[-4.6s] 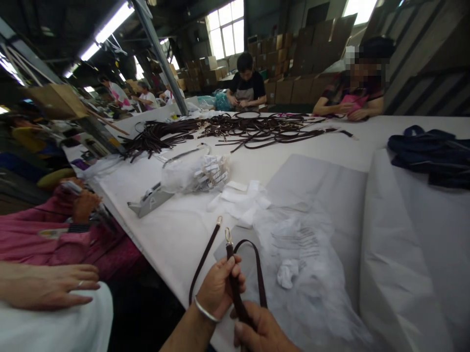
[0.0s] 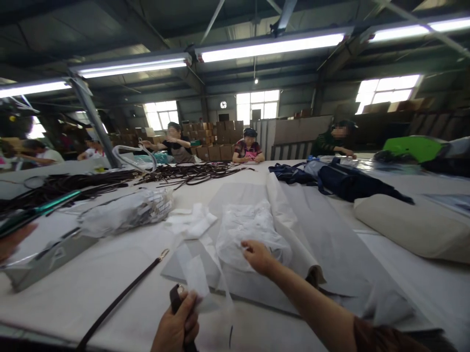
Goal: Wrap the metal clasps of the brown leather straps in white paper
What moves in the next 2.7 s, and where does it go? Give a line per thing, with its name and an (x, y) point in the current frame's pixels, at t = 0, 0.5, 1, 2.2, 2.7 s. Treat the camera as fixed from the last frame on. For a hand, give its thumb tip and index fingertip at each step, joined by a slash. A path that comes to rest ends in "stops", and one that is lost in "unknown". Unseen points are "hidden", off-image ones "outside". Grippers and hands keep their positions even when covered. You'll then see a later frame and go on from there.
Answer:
brown leather strap with metal clasps: (177, 305) (177, 296) (176, 294) (174, 309) (169, 298)
long white paper sleeve: (198, 279) (199, 270) (196, 269) (184, 269) (187, 269)
left hand: (199, 290)/(188, 297) (198, 286)/(188, 293) (196, 285)/(190, 295) (189, 282)/(184, 293) (188, 284)/(186, 295)
right hand: (246, 253)/(240, 245) (269, 226)/(266, 215) (258, 240)/(255, 234) (252, 229)/(251, 232) (244, 235)/(243, 230)

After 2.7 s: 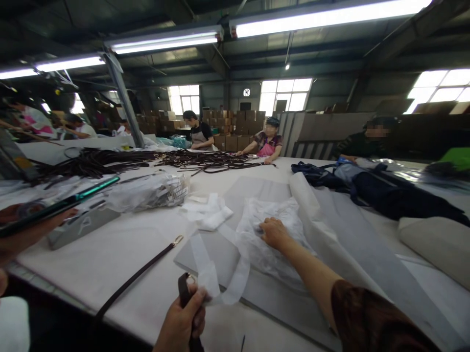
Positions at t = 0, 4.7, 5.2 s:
crumpled translucent plastic bag: (273, 238) (275, 228) (275, 228)
beige fabric bag: (441, 244) outside (449, 167)
right hand: (263, 236)/(262, 231) outside (444, 170)/(440, 174)

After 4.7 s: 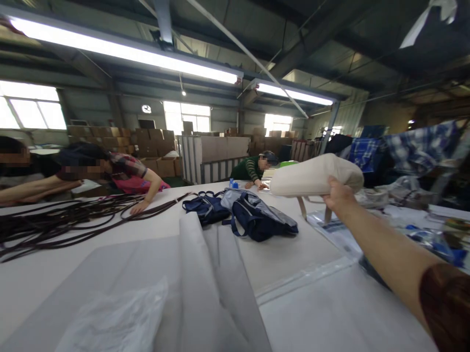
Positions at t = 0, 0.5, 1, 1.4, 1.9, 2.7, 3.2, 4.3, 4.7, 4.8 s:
beige fabric bag: (316, 178) (272, 202) (245, 198) stops
right hand: (324, 181)/(326, 180) (264, 219)/(264, 221) (165, 324)/(170, 320) unknown

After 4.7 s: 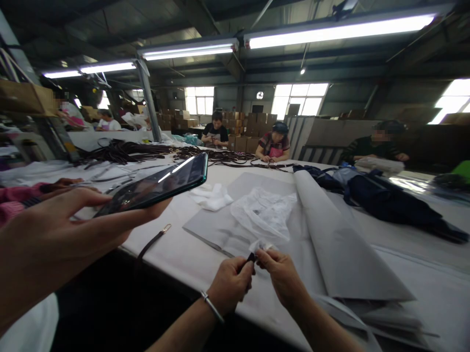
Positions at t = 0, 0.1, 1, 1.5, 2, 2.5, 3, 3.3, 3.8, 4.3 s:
brown leather strap with metal clasps: (250, 261) (248, 261) (250, 263) (245, 264) (250, 266) (252, 270) (182, 272) hidden outside (7, 337)
long white paper sleeve: (316, 297) (259, 251) (256, 249) (255, 245) (242, 246) (242, 254) (191, 263) hidden outside outside
left hand: (255, 261)/(252, 277) (256, 259)/(251, 274) (256, 266)/(257, 251) (244, 259)/(250, 272) (254, 269)/(256, 278) (253, 277)/(256, 280) (195, 275)/(200, 250) unknown
right hand: (256, 250)/(257, 266) (253, 254)/(255, 269) (254, 259)/(256, 267) (260, 252)/(260, 261) (260, 260)/(261, 271) (258, 259)/(260, 269) (193, 266)/(200, 278) unknown

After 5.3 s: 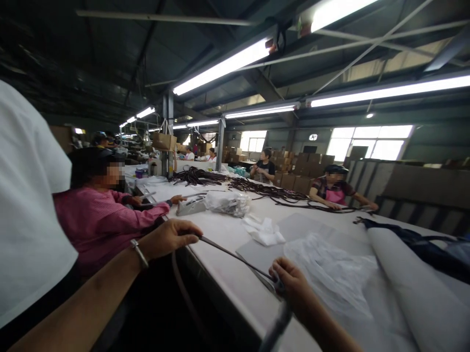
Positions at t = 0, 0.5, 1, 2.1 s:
brown leather strap with metal clasps: (209, 242) (228, 244) (233, 236) (225, 223)
long white paper sleeve: (279, 321) (260, 290) (277, 298) (289, 308)
left hand: (201, 239)/(202, 237) (264, 241)/(266, 240) (230, 226)/(231, 224) (207, 205)/(205, 206)
right hand: (269, 263)/(274, 274) (263, 221)/(263, 229) (278, 249)/(276, 250) (281, 254)/(280, 260)

